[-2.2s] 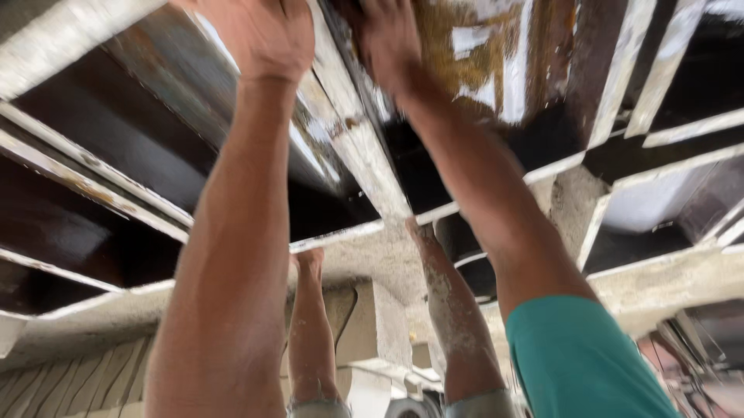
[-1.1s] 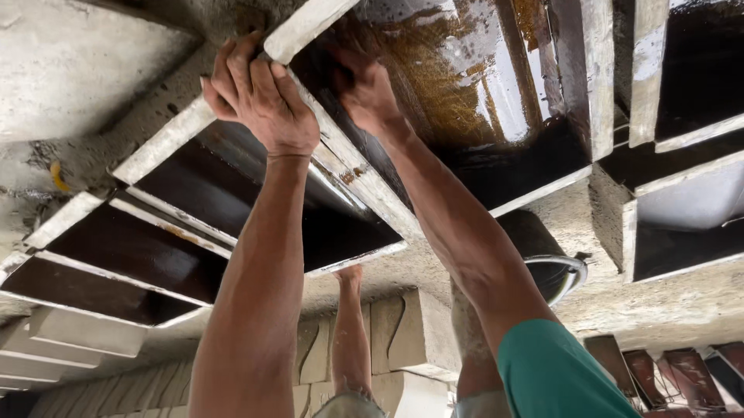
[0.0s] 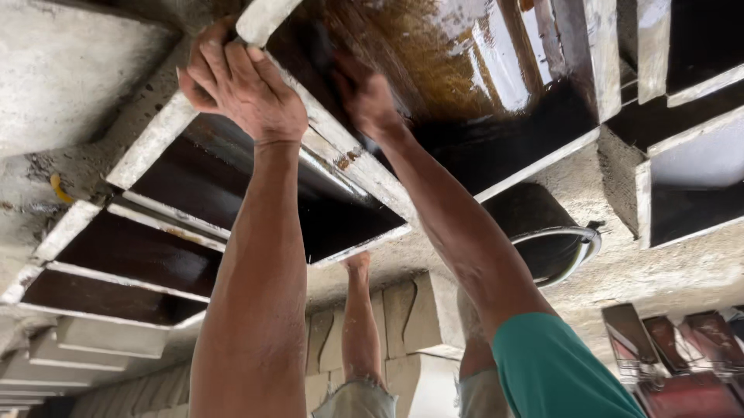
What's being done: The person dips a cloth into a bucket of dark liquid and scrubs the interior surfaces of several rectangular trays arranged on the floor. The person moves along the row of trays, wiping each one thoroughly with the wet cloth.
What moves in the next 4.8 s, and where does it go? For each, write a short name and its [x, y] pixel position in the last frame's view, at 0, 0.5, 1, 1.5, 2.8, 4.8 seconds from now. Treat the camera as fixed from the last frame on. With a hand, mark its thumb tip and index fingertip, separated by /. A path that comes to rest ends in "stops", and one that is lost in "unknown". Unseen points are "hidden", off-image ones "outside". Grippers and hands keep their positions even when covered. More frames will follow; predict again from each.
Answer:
dark wet cloth: [335, 70] [427, 161] [568, 114] [504, 132] [438, 104] hidden
left hand: [251, 49]/[264, 47] [254, 50]/[263, 48] [251, 49]/[246, 15] [255, 46]/[226, 6] [252, 41]/[218, 7] [245, 36]/[256, 34]
right hand: [335, 77]/[331, 58] [436, 188]/[433, 189] [568, 156]/[534, 158] [513, 163]/[493, 150] [442, 145]/[425, 138] outside

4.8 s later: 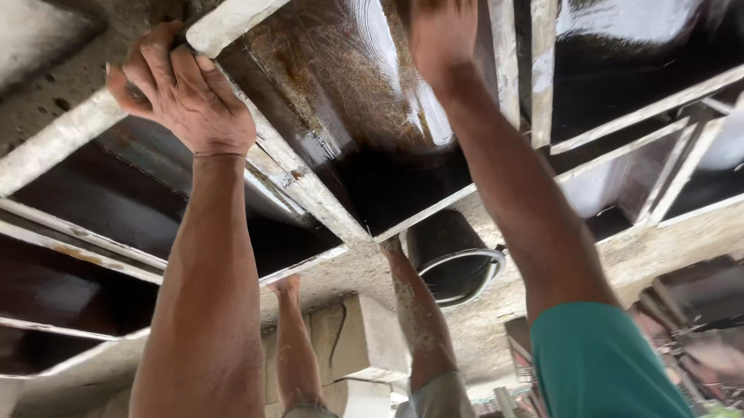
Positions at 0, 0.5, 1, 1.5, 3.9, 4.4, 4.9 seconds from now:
dark wet cloth: hidden [459, 90] [470, 71] [476, 118] hidden [229, 54] [253, 28]
left hand: [196, 59]/[204, 57] [195, 61]/[201, 65] [205, 49]/[163, 18] [193, 49]/[192, 36] [180, 51]/[196, 60] [189, 54]/[201, 55] [184, 59]/[190, 46]
right hand: [445, 32]/outside [457, 112]/[456, 105] [471, 135]/[469, 113] [490, 178]/[488, 156] outside [252, 39]/[254, 57] [251, 35]/[247, 46]

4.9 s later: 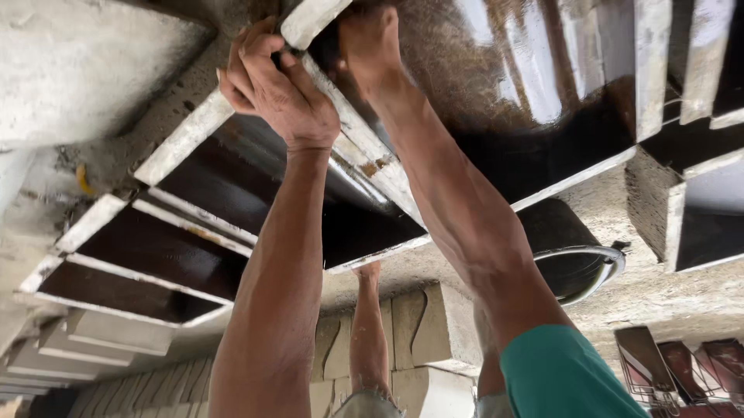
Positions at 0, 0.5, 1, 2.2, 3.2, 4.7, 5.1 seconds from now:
dark wet cloth: [346, 23] [356, 47] [368, 55] [489, 138] [592, 170] outside outside
left hand: [287, 65]/[291, 52] [280, 67]/[284, 50] [282, 62]/[290, 49] [273, 61]/[283, 48] [281, 61]/[289, 49] outside outside
right hand: [345, 30]/[342, 43] [358, 44]/[358, 64] [397, 97]/[365, 70] [475, 178]/[470, 170] [602, 204]/[608, 170] outside outside

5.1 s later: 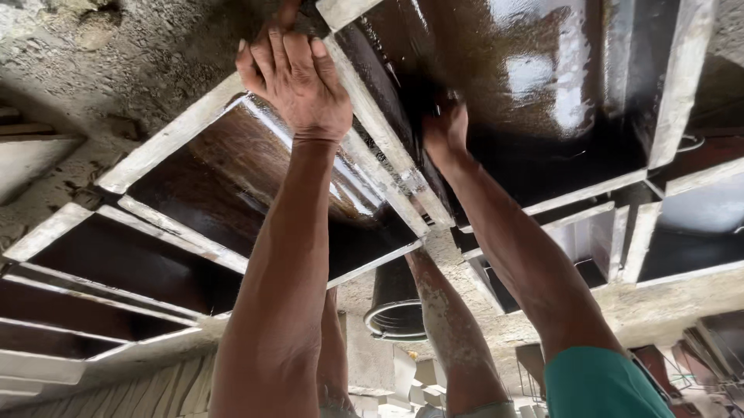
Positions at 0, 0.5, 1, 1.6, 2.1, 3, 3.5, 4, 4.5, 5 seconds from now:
dark wet cloth: [428, 99] [383, 32] [390, 80] [358, 24] [363, 52] [380, 13] [374, 31] [427, 118] [471, 189] [475, 212]
left hand: [315, 50]/[311, 36] [316, 46]/[319, 51] [321, 51]/[322, 53] [321, 49]/[317, 40] [315, 49]/[316, 56] [319, 48]/[319, 48] [314, 48]/[315, 52] [322, 53]/[313, 49] [320, 42]/[314, 43] [318, 42]/[308, 32]
right hand: [427, 123]/[428, 107] [378, 35]/[367, 39] [392, 95]/[391, 112] [365, 47]/[354, 47] [370, 82]/[360, 74] [373, 33]/[372, 24] [383, 54]/[400, 46] unknown

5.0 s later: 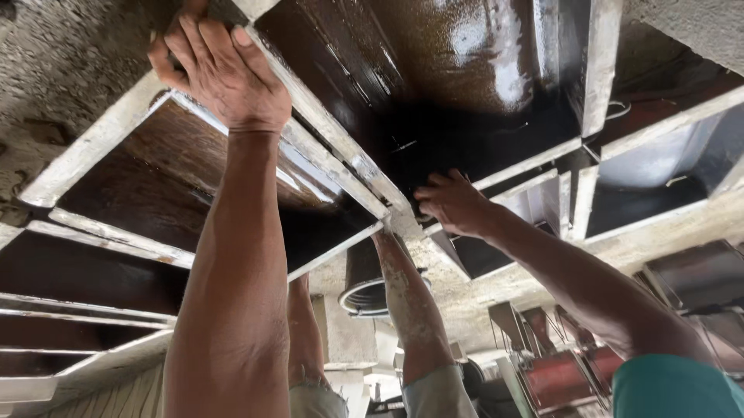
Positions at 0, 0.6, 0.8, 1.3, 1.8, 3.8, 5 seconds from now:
dark wet cloth: [430, 192] [531, 103] [439, 123] [409, 135] [391, 118] hidden hidden
left hand: [235, 41]/[225, 28] [229, 41]/[221, 27] [228, 46]/[223, 39] [236, 46]/[239, 50] [234, 45]/[225, 32] [219, 43]/[227, 40] [219, 33]/[230, 31]
right hand: [434, 216]/[424, 217] [506, 144]/[505, 145] [436, 158]/[429, 150] [407, 159]/[392, 150] [402, 142]/[379, 123] unknown

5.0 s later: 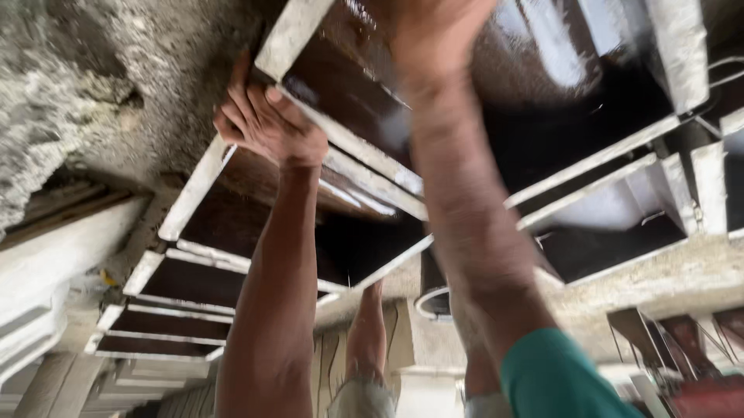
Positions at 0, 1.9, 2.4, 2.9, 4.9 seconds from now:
dark wet cloth: hidden hidden hidden outside [641, 75]
left hand: [275, 109]/[290, 98] [277, 115]/[286, 103] [279, 111]/[289, 107] [275, 115]/[286, 97] [287, 92]/[254, 68]

